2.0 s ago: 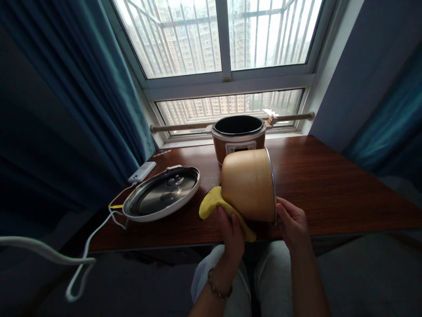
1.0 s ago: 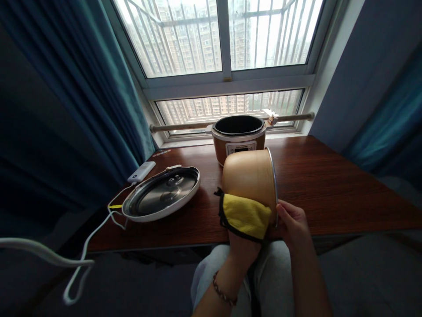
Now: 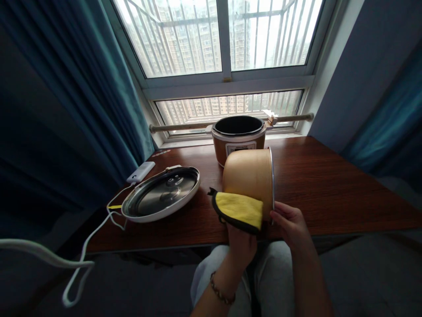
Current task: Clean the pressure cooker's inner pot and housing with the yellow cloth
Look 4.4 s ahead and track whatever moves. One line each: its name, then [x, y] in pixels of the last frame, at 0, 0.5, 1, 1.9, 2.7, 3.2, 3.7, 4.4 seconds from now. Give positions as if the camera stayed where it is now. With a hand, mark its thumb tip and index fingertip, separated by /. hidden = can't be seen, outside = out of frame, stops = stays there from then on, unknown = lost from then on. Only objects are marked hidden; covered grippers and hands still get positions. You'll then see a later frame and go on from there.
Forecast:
yellow cloth with black trim: [239, 211] [231, 210] [235, 213] [231, 212] [228, 208] [233, 211] [226, 203] [258, 214]
left hand: [254, 229]/[256, 214] [237, 214]/[225, 199] [234, 211]/[222, 199] [238, 218]/[222, 205] [253, 222]/[245, 209] [254, 224]/[250, 210] [247, 216]/[241, 199] [268, 228]/[277, 213]
right hand: [271, 214]/[268, 202] [271, 210]/[269, 199] [269, 215]/[266, 206] [277, 210]/[272, 202] [273, 209]/[269, 205] [271, 209]/[268, 204] [270, 215]/[268, 205] [279, 213]/[276, 204]

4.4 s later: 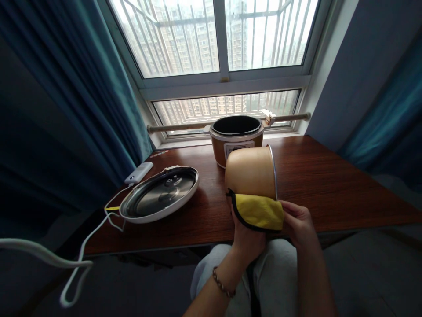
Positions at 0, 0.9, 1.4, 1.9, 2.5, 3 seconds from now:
golden inner pot: [251, 180] [250, 180] [251, 180] [249, 184] [261, 188] [284, 193]
yellow cloth with black trim: [256, 213] [237, 201] [234, 204] [231, 208] [225, 207] [232, 210]
left hand: [266, 226]/[275, 211] [235, 205]/[223, 193] unknown
right hand: [277, 211]/[274, 203] [273, 209]/[273, 201] [274, 209]/[274, 201] [269, 216]/[267, 206] [284, 212]/[284, 206] [321, 217]/[323, 210]

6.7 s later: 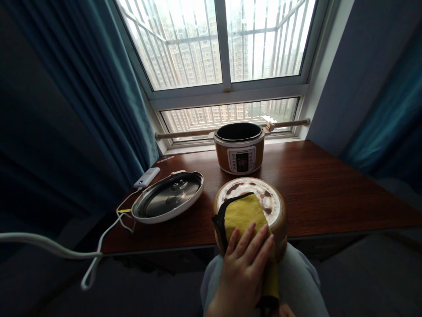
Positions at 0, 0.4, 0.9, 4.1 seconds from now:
left hand: [260, 262]/[273, 239] [211, 225]/[209, 208] [218, 202]/[214, 192] [209, 199]/[214, 195]

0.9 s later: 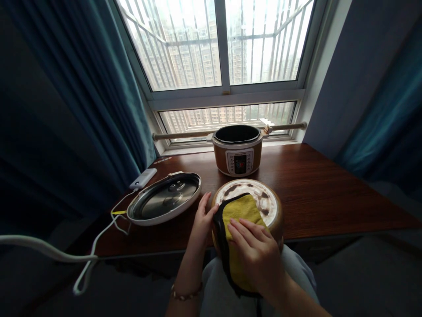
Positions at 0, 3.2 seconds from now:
left hand: [216, 204]/[212, 194] [206, 201]/[211, 197]
right hand: [236, 239]/[228, 225] [214, 256]/[216, 227]

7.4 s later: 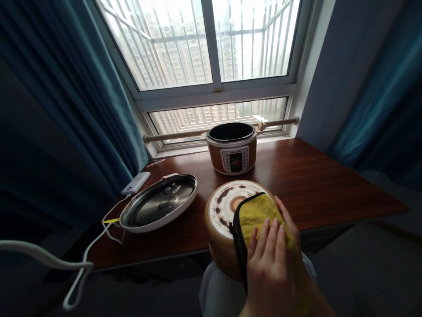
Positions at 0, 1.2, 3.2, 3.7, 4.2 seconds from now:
golden inner pot: hidden [242, 227] [243, 226] [243, 227] [249, 221]
yellow cloth with black trim: [262, 231] [269, 215] [253, 273] [252, 287] [261, 279]
left hand: [288, 256]/[287, 227] [214, 223]/[206, 209] unknown

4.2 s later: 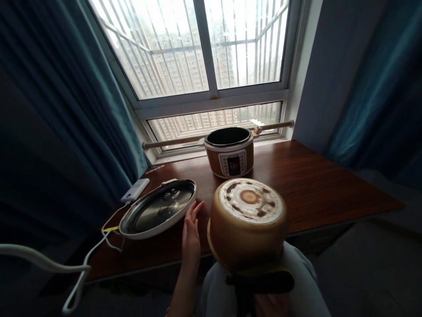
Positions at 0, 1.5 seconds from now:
golden inner pot: [248, 224] [327, 180]
yellow cloth with black trim: [261, 281] [385, 200]
left hand: [186, 217]/[197, 203] [264, 207]/[258, 188]
right hand: [256, 295]/[242, 287] [380, 186]/[406, 174]

